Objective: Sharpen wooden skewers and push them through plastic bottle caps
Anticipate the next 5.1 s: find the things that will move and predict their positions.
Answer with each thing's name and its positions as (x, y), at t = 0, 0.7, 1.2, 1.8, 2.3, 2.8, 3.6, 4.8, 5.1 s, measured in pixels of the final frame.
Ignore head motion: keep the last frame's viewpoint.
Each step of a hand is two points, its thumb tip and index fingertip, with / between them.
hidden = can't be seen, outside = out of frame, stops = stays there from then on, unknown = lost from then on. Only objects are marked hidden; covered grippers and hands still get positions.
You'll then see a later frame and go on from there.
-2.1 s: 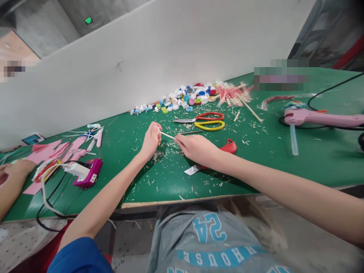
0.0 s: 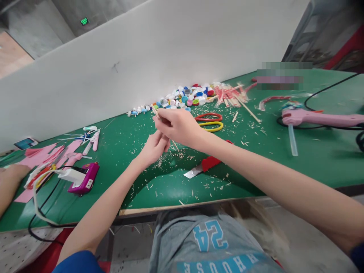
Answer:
wooden skewer: (164, 127) (172, 123) (172, 125) (169, 123) (166, 119) (172, 121) (164, 118) (191, 118) (190, 115)
right hand: (155, 119)/(163, 126) (163, 123)/(160, 128) (162, 123)/(162, 128) (165, 131)/(163, 134) (166, 136)/(165, 139) (169, 138)/(168, 142) (180, 125)/(177, 124) (201, 124)/(206, 126) (201, 121)/(212, 122)

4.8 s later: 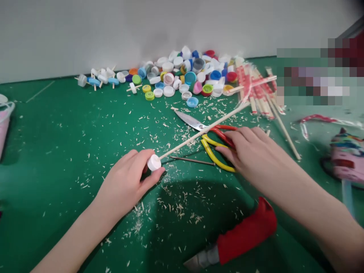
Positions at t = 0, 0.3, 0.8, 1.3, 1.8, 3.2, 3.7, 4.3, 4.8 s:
wooden skewer: (204, 131) (206, 127) (201, 119) (176, 111) (187, 107) (194, 116) (176, 104) (183, 103) (180, 107)
white plastic bottle cap: (154, 162) (153, 160) (150, 161) (141, 155) (144, 156) (139, 164) (130, 159) (134, 162) (134, 160)
scissors with red and yellow handles: (212, 138) (220, 130) (278, 117) (199, 181) (201, 179) (198, 186) (185, 187) (186, 190) (186, 192)
left hand: (160, 168)/(154, 160) (157, 165)/(155, 156) (155, 166)/(151, 156) (146, 158)/(148, 153) (150, 160)/(150, 155) (131, 168)/(135, 180) (122, 165)/(127, 181) (126, 167)/(130, 182) (128, 168)/(131, 180)
right hand: (219, 150)/(220, 144) (219, 140)/(233, 142) (234, 141)/(241, 135) (194, 219)/(196, 169) (194, 217)/(197, 169) (185, 214)/(189, 177) (167, 217)/(172, 181) (165, 219)/(176, 171) (165, 211)/(178, 181)

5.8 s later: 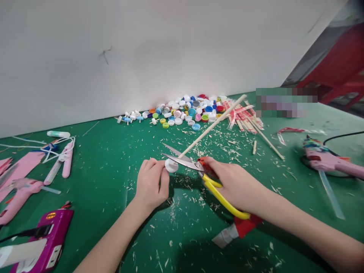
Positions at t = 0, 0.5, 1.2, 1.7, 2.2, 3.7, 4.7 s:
wooden skewer: (209, 129) (181, 163) (183, 153) (185, 149) (182, 153) (210, 133) (210, 130)
white plastic bottle cap: (171, 165) hidden hidden hidden hidden (182, 160) (182, 155)
scissors with red and yellow handles: (209, 177) (205, 176) (204, 184) (203, 182) (201, 181) (211, 176) (223, 172)
left hand: (164, 167)/(168, 171) (192, 183)/(175, 158) (185, 169)/(174, 172) (184, 165)/(175, 168) (191, 167)/(176, 165) (189, 160)/(176, 144) (190, 155)/(181, 151)
right hand: (204, 176)/(204, 170) (212, 178)/(211, 172) (210, 189)/(207, 182) (204, 185)/(207, 178) (195, 189)/(208, 175) (207, 177)/(213, 176) (217, 182)/(213, 183)

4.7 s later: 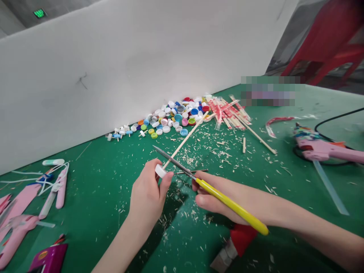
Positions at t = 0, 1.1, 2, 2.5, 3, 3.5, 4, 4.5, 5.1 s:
wooden skewer: (185, 140) (186, 175) (183, 162) (183, 148) (194, 135) (191, 137) (193, 139) (184, 157) (173, 182)
white plastic bottle cap: (161, 171) hidden hidden hidden (162, 171) (167, 179) (166, 179) hidden hidden
scissors with red and yellow handles: (203, 184) (195, 201) (196, 196) (198, 180) (203, 183) (203, 187) (201, 186) (199, 184) (197, 198)
left hand: (168, 171)/(161, 166) (181, 192)/(163, 190) (175, 183)/(164, 186) (162, 171)/(156, 159) (164, 169)/(166, 169) (159, 164)/(170, 179) (161, 165)/(169, 179) (173, 182)/(166, 169) (170, 188)/(161, 193)
right hand: (192, 199)/(197, 196) (201, 203)/(197, 193) (203, 195)/(197, 186) (196, 183)/(200, 175) (193, 198)/(200, 183) (192, 201)/(197, 190) (192, 188)/(200, 185) (206, 185)/(206, 180) (206, 197)/(203, 192)

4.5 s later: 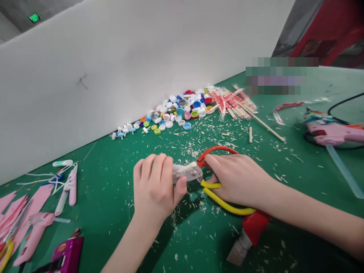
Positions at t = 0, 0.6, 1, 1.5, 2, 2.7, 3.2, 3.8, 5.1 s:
wooden skewer: (189, 150) (179, 175) (176, 166) (190, 135) (212, 116) (193, 130) (189, 134) (190, 133) (177, 151)
white plastic bottle cap: hidden hidden hidden (172, 164) (172, 156) (169, 167) (173, 173) (174, 176) hidden
scissors with red and yellow handles: (206, 176) (204, 190) (205, 189) (206, 171) (209, 166) (205, 173) (204, 176) (206, 177) (207, 180)
left hand: (180, 175)/(172, 163) (177, 181)/(168, 187) (175, 178)/(170, 182) (170, 174)/(163, 155) (168, 162)/(157, 154) (170, 164)/(174, 163) (168, 163)/(175, 170) (169, 162)/(175, 175) (165, 167)/(168, 165)
right hand: (213, 177)/(213, 172) (213, 188)/(210, 184) (212, 188)/(209, 183) (200, 176)/(210, 165) (195, 172)/(206, 159) (194, 187)/(208, 173) (193, 193)/(201, 170) (195, 185)/(206, 171) (204, 183)/(210, 173)

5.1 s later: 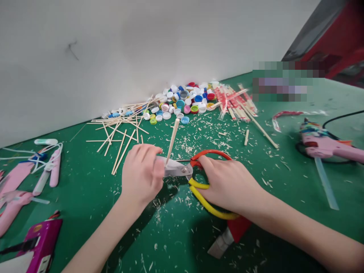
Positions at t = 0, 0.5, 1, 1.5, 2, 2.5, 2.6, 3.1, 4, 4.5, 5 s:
wooden skewer: (172, 143) (168, 155) (168, 153) (167, 145) (172, 137) (202, 116) (201, 117) (190, 122) (188, 128) (169, 146) (162, 164)
white plastic bottle cap: hidden hidden hidden hidden hidden (170, 150) (169, 151) (168, 160) (166, 166) hidden hidden
scissors with red and yellow handles: (197, 175) (195, 181) (194, 184) (194, 182) (194, 171) (203, 161) (202, 162) (199, 167) (199, 171) (197, 173) (196, 178)
left hand: (157, 159)/(161, 157) (178, 171)/(161, 171) (173, 170)/(161, 173) (171, 163)/(163, 168) (167, 157)/(165, 155) (169, 152)/(171, 149) (172, 152)/(171, 148) (162, 153)/(170, 162) (164, 155)/(168, 163) (159, 158)/(163, 157) (178, 168)/(161, 171)
right hand: (194, 179)/(202, 170) (197, 179)/(203, 177) (197, 184)/(201, 181) (198, 184)/(200, 178) (196, 173)/(199, 168) (196, 166)/(205, 162) (194, 165)/(204, 163) (186, 181)/(199, 166) (188, 175)/(197, 165) (195, 177)/(201, 169) (196, 176)/(201, 172)

